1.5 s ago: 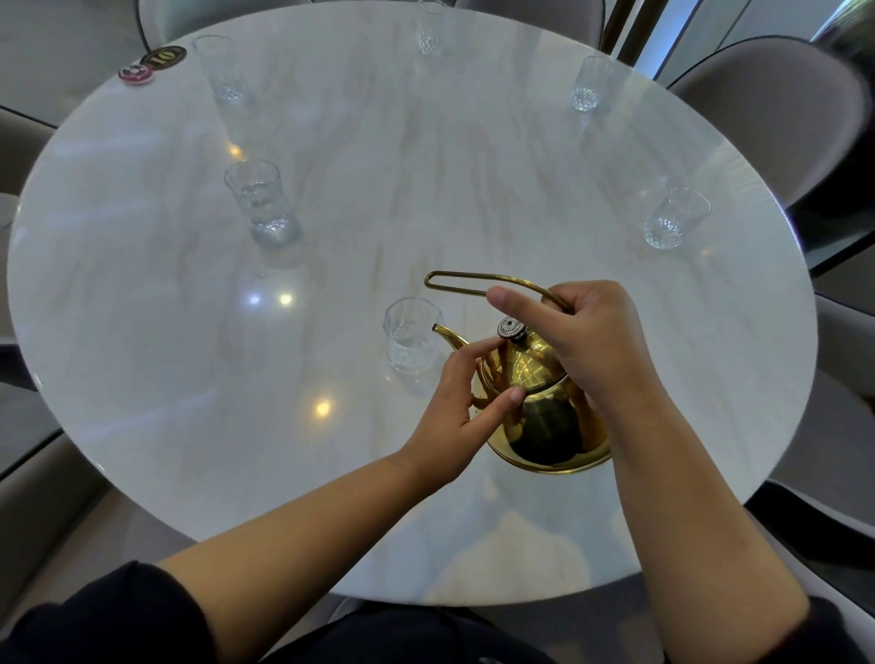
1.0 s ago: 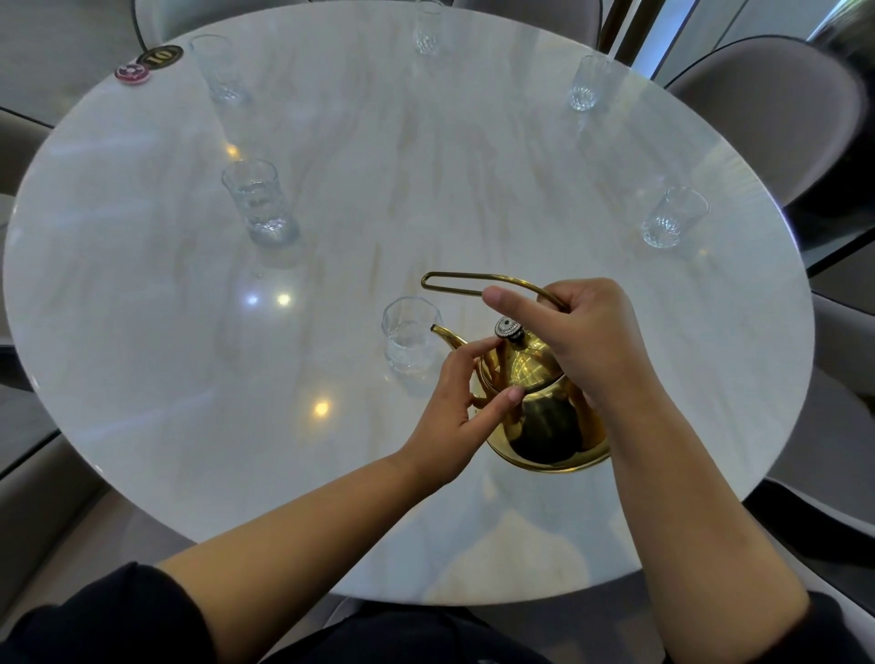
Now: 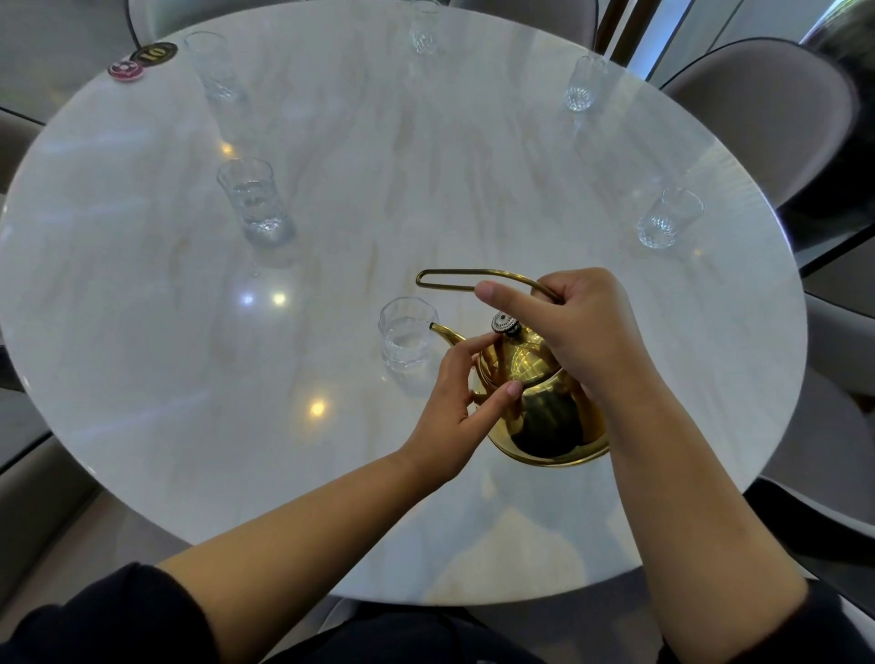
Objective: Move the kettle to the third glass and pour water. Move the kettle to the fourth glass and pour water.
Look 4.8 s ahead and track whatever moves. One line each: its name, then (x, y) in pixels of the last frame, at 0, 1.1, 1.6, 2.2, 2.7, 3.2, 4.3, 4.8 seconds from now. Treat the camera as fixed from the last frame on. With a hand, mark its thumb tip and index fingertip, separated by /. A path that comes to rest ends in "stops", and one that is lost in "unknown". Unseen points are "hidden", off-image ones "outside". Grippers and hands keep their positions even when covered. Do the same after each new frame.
gold metal kettle: (541, 385) (561, 453) outside outside hidden hidden outside outside
left hand: (520, 381)/(503, 333) (553, 431)/(550, 386) outside/(732, 615) outside unknown
right hand: (481, 282)/(554, 325) (613, 387)/(637, 466) outside unknown

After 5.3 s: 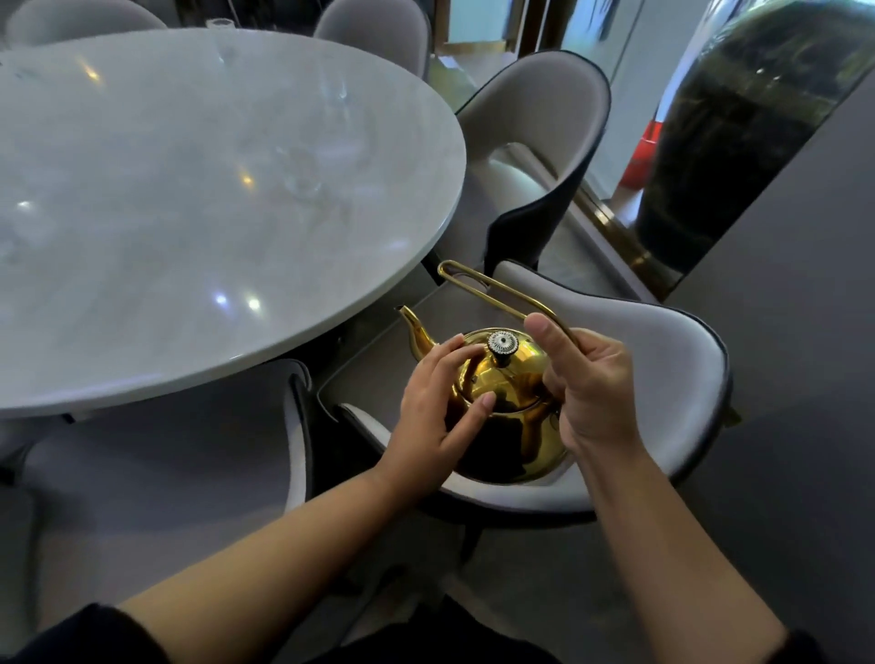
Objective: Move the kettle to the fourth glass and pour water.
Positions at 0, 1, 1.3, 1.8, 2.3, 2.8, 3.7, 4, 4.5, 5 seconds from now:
gold metal kettle: (495, 400) (633, 280) (702, 274) (691, 233) (647, 193) (596, 167) (493, 103) (447, 94) (393, 77) (370, 77)
left hand: (496, 395)/(489, 343) (612, 277)/(589, 251) (679, 269)/(653, 245) (665, 233)/(646, 213) (630, 196)/(607, 180) (575, 173)/(554, 160) (483, 110)/(456, 107) (439, 105)/(410, 103) (389, 92)/(362, 82) (368, 94)/(339, 88)
right hand: (528, 321)/(553, 381) (639, 221)/(690, 241) (702, 214)/(762, 234) (697, 183)/(736, 197) (643, 149)/(676, 156) (582, 131)/(614, 132) (473, 67)/(507, 63) (423, 53)/(457, 53) (363, 29)/(385, 48) (327, 38)/(357, 39)

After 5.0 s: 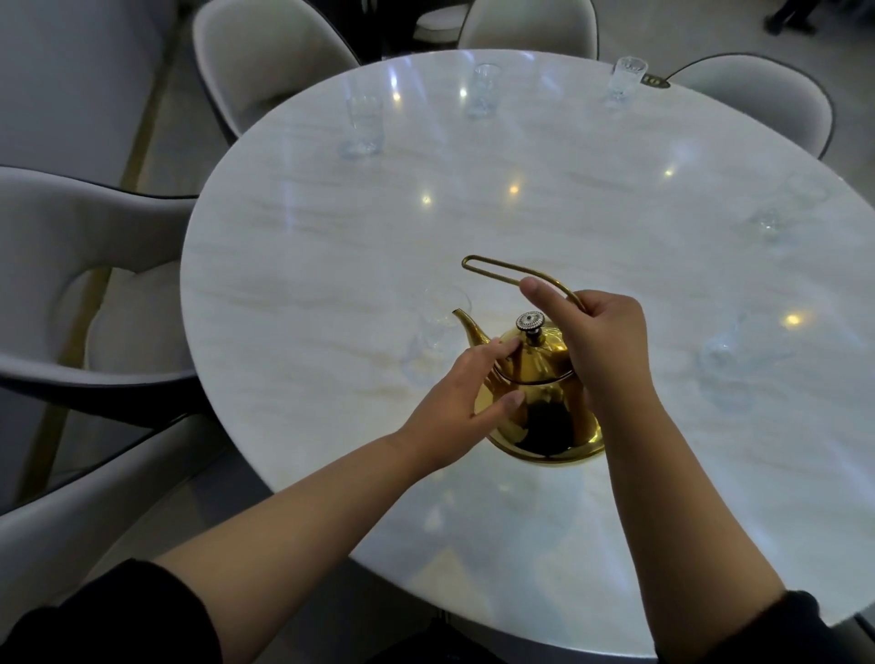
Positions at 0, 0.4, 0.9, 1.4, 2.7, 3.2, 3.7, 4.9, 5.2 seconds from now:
gold metal kettle: (540, 383) (550, 373) (554, 364) (555, 357) (556, 354) (556, 352) (555, 351) (541, 424) (571, 523)
left hand: (524, 388)/(520, 335) (535, 382)/(524, 331) (532, 370)/(519, 322) (531, 365)/(517, 319) (530, 362)/(514, 317) (529, 361)/(513, 317) (528, 362)/(512, 317) (530, 423)/(535, 365) (567, 513)/(567, 448)
right hand: (525, 279)/(580, 336) (509, 269)/(570, 317) (492, 262)/(550, 305) (487, 258)/(546, 299) (480, 260)/(538, 297) (478, 259)/(539, 295) (476, 260)/(535, 295) (572, 342)/(584, 397) (627, 441)/(653, 528)

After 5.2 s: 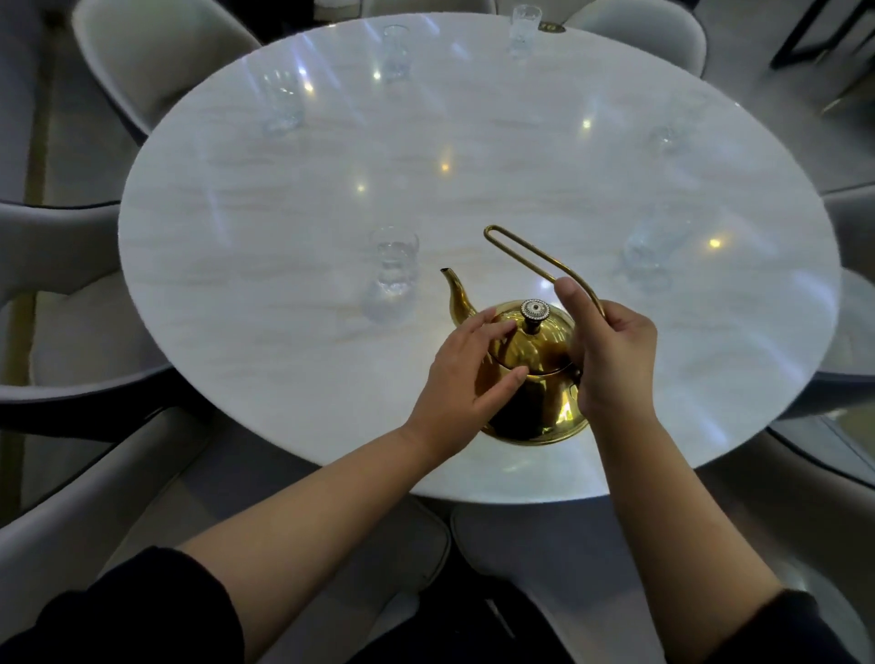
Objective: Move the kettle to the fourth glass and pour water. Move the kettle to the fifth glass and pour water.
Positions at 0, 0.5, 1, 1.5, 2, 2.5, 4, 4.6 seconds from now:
gold metal kettle: (528, 368) (718, 560) outside outside outside outside outside outside
left hand: (525, 366)/(516, 319) (716, 529)/(708, 470) outside outside outside outside outside outside/(859, 183)
right hand: (556, 283)/(587, 345) (814, 490)/(851, 580) outside outside outside outside outside outside

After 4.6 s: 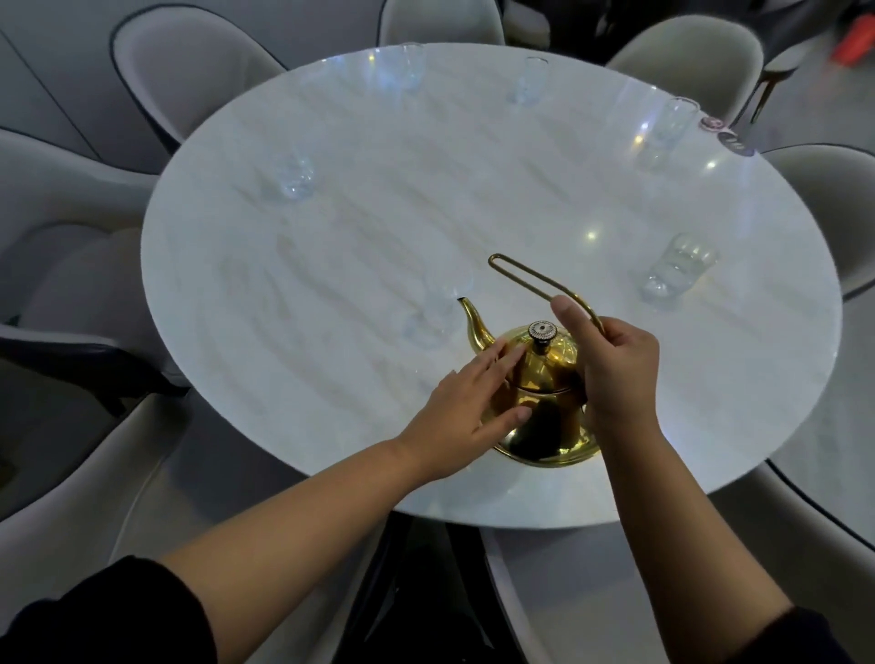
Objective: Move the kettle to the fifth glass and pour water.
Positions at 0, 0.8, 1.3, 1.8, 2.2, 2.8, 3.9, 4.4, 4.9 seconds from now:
gold metal kettle: (540, 392) (530, 314) (531, 311) (534, 309) (533, 306) (535, 302) stops
left hand: (530, 405)/(526, 342) (515, 332)/(514, 284) (514, 329)/(508, 280) (513, 326)/(505, 278) (511, 321)/(504, 277) (509, 317)/(504, 276) (503, 310)/(499, 272) stops
right hand: (554, 301)/(583, 360) (500, 223)/(543, 263) (486, 218)/(528, 259) (479, 218)/(523, 255) (472, 216)/(520, 251) (470, 214)/(519, 245) (461, 212)/(511, 241) stops

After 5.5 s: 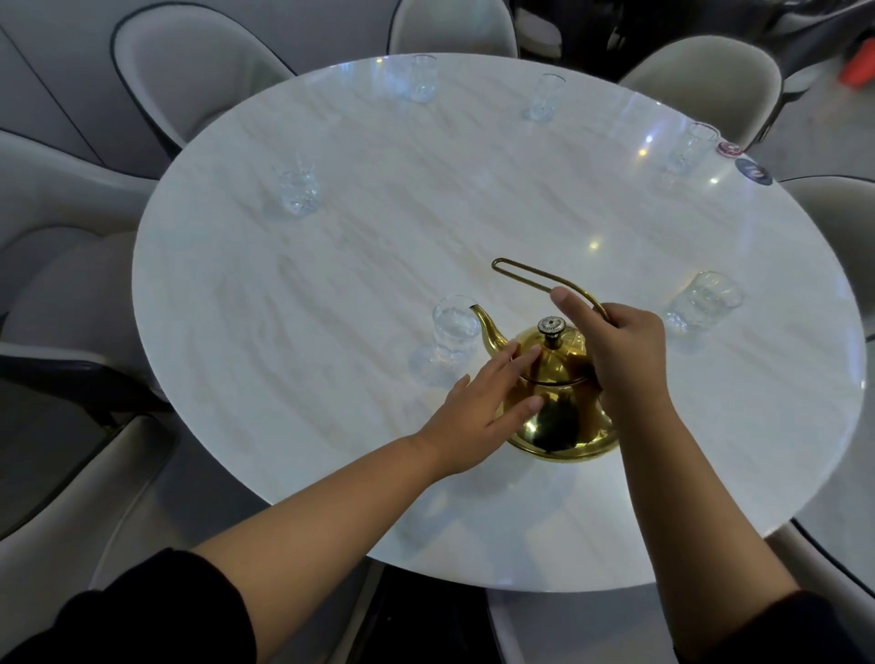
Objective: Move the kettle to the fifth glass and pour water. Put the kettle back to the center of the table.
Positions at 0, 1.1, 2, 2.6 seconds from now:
gold metal kettle: (555, 386) (576, 266) (535, 180) (536, 181)
left hand: (541, 393)/(542, 342) (575, 271)/(568, 237) (540, 189)/(531, 158) (536, 186)/(529, 153)
right hand: (553, 289)/(598, 347) (604, 201)/(620, 239) (558, 120)/(576, 152) (546, 139)/(557, 147)

